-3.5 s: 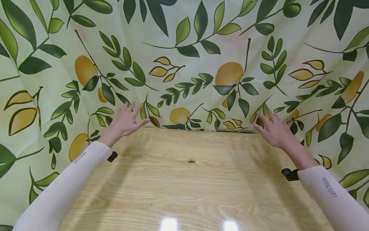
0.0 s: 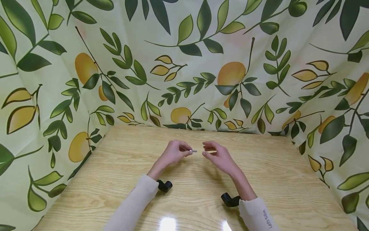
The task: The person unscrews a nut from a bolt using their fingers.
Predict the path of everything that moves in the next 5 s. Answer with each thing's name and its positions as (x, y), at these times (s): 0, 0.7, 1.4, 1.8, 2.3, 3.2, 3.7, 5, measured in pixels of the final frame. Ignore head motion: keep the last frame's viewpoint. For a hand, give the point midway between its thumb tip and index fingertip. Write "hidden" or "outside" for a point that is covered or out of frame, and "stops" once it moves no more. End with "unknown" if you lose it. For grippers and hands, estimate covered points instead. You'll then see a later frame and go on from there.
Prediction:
small silver bolt: (194, 151) (198, 146) (199, 147) (200, 147) (199, 145) (199, 146) stops
small silver nut: (192, 151) (199, 147) stops
left hand: (194, 153) (201, 148) stops

